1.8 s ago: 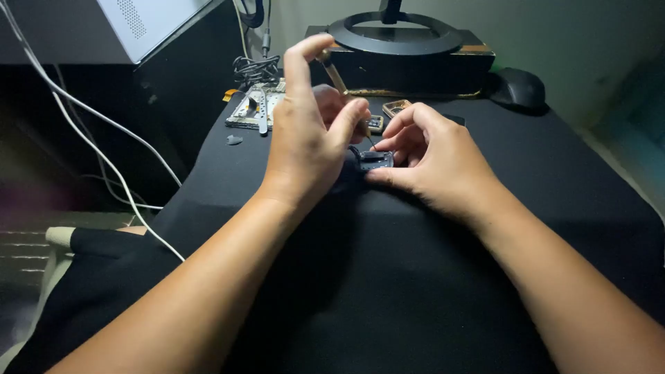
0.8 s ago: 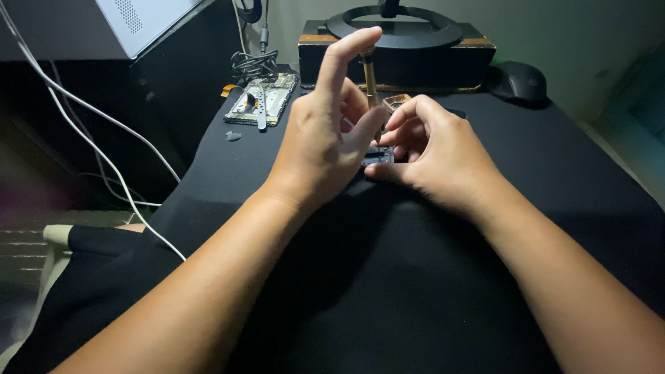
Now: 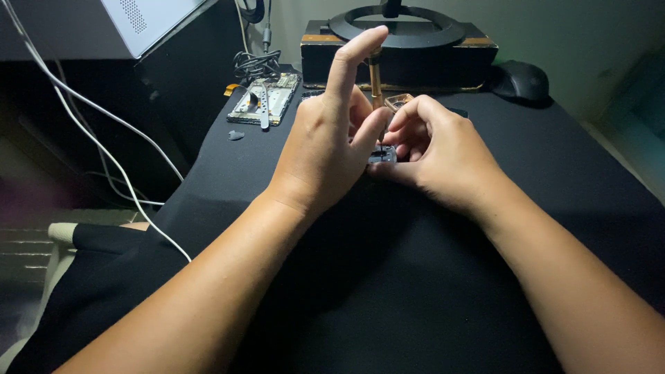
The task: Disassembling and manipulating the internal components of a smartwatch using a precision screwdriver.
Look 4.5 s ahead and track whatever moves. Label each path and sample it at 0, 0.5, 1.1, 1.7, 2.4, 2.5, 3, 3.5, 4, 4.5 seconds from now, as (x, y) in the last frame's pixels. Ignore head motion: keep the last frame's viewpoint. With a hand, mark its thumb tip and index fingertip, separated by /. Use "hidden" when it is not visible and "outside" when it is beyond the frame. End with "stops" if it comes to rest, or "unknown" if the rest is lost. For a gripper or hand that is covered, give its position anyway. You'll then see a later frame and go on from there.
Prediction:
gold precision screwdriver: (377, 96) (380, 95) (379, 95) (378, 94) (377, 93) (375, 93) (375, 94) (371, 93) (367, 93) (358, 95)
left hand: (383, 117)/(375, 32) (380, 120)/(381, 28) (381, 120)/(378, 28) (381, 118)/(378, 28) (377, 117)/(379, 25) (378, 118)/(374, 28) (378, 115)/(371, 25) (379, 114)/(363, 25) (379, 112)/(359, 29) (374, 117)/(348, 41)

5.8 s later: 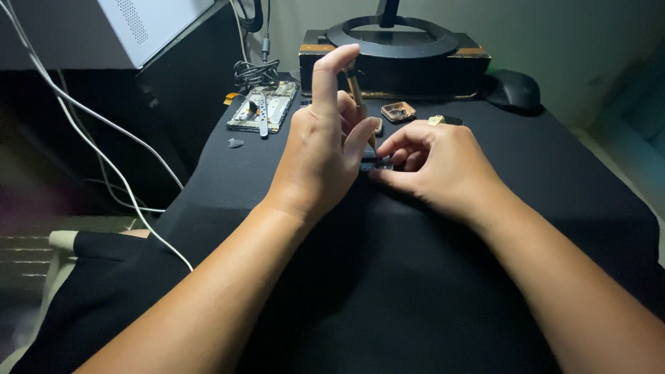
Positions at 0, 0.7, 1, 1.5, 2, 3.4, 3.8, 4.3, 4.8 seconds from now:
gold precision screwdriver: (359, 102) (372, 104) (371, 102) (362, 101) (353, 98) (298, 79) (311, 92) (303, 89) (316, 88)
left hand: (371, 126)/(352, 49) (374, 127)/(373, 41) (369, 121)/(371, 40) (371, 115)/(358, 45) (365, 119)/(347, 53) (316, 83)/(301, 62) (329, 98)/(315, 89) (324, 89)/(308, 82) (331, 88)/(312, 67)
right hand: (372, 180)/(378, 160) (383, 163)/(396, 140) (384, 162)/(389, 137) (383, 155)/(381, 135) (385, 163)/(388, 141) (377, 186)/(390, 140) (376, 186)/(390, 144) stops

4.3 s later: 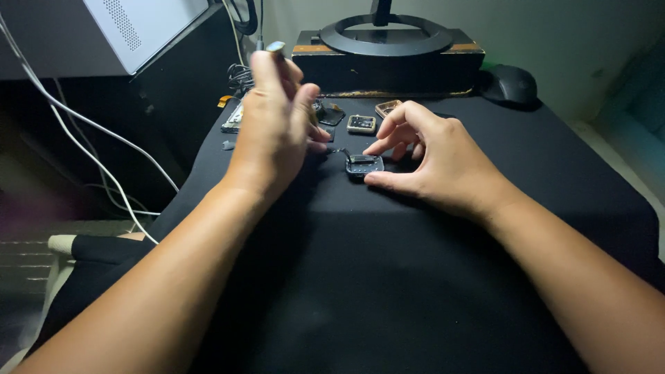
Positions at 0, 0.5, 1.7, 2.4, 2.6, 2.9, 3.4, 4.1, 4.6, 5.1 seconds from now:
gold precision screwdriver: (292, 89) (305, 88) (387, 99) (385, 99) (384, 100) (373, 97) (370, 100) (374, 99) (357, 95) (369, 99)
black smartwatch casing with flex cable: (365, 165) (363, 165) (375, 166) (372, 165) (377, 166) (377, 160) (384, 162) (380, 160) (386, 157) (389, 155)
left hand: (313, 89)/(297, 82) (320, 88)/(300, 67) (388, 119)/(402, 47) (392, 112)/(401, 56) (381, 113)/(398, 46) (373, 114)/(380, 49) (371, 119)/(369, 51) (373, 108)/(381, 45) (363, 117)/(350, 47) (376, 113)/(361, 44)
right hand: (368, 184)/(382, 143) (367, 187)/(382, 145) (371, 183)/(382, 150) (373, 186)/(384, 153) (373, 181)/(382, 138) (374, 173)/(381, 132) (368, 181)/(376, 150) (371, 176)/(376, 161) (377, 172)/(386, 143) (378, 183)/(389, 127)

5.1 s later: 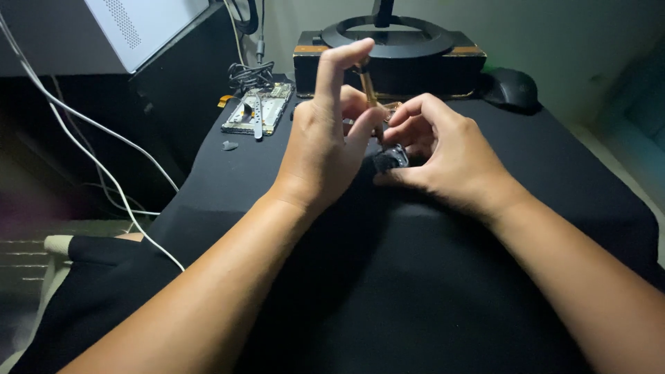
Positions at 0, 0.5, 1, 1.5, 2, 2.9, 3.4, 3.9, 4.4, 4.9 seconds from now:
gold precision screwdriver: (372, 102) (333, 131) (328, 157) (321, 162) (318, 164) (320, 164) (319, 164) (319, 165) (317, 160) (327, 159)
left hand: (379, 116)/(364, 46) (362, 132)/(337, 131) (361, 154)/(343, 164) (357, 159)/(346, 153) (346, 151)/(346, 150) (351, 155)/(349, 151) (349, 153)/(351, 149) (349, 156)/(350, 152) (346, 153)/(351, 149) (318, 161)/(351, 156)
right hand: (380, 186)/(391, 130) (379, 185)/(392, 132) (381, 184)/(382, 139) (384, 183)/(372, 139) (383, 185)/(373, 142) (382, 183)/(376, 141) (382, 183)/(376, 141) (382, 183)/(377, 140) (385, 177)/(381, 136) (385, 171)/(382, 134)

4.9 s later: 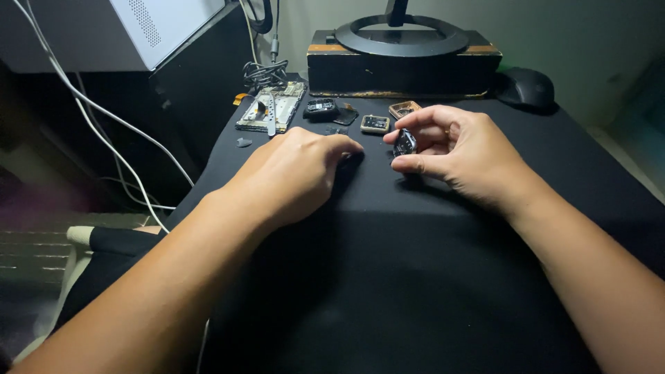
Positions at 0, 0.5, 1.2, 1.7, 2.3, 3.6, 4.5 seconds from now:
gold precision screwdriver: (338, 156) (313, 150) (336, 153) (337, 152) (331, 158) stops
left hand: (329, 157)/(362, 153) (340, 135)/(344, 138) (371, 148)/(369, 142) (375, 152)/(373, 143) (374, 145)/(371, 148) (367, 153)/(372, 135) (369, 150)/(370, 132)
right hand: (395, 169)/(393, 132) (400, 166)/(396, 123) (403, 157)/(395, 123) (405, 158)/(392, 123) (401, 168)/(388, 127) (401, 160)/(384, 127) (402, 160)/(385, 126)

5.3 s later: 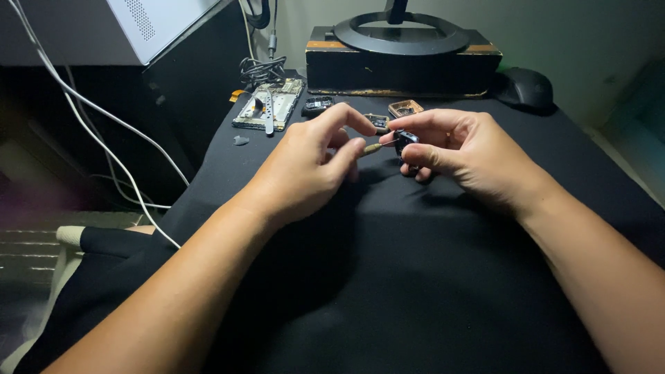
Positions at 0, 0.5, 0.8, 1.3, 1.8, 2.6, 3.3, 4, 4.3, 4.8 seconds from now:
gold precision screwdriver: (332, 159) (333, 159) (335, 160) (335, 161) (334, 162) (335, 161) (335, 162) (335, 160) (347, 132) (382, 118)
left hand: (361, 144)/(372, 139) (364, 141)/(372, 134) (373, 154)/(372, 138) (373, 157)/(374, 137) (371, 155)/(375, 133) (364, 141)/(374, 142) (364, 142)/(372, 140) (364, 139)/(373, 143) (378, 151)/(375, 138) (403, 128)/(397, 131)
right hand: (404, 156)/(387, 127) (404, 152)/(387, 126) (404, 152)/(387, 126) (404, 152)/(387, 126) (406, 154)/(387, 125) (406, 152)/(388, 125) (406, 156)/(388, 126) (406, 153)/(389, 125) (413, 143)/(395, 119) (420, 140)/(403, 115)

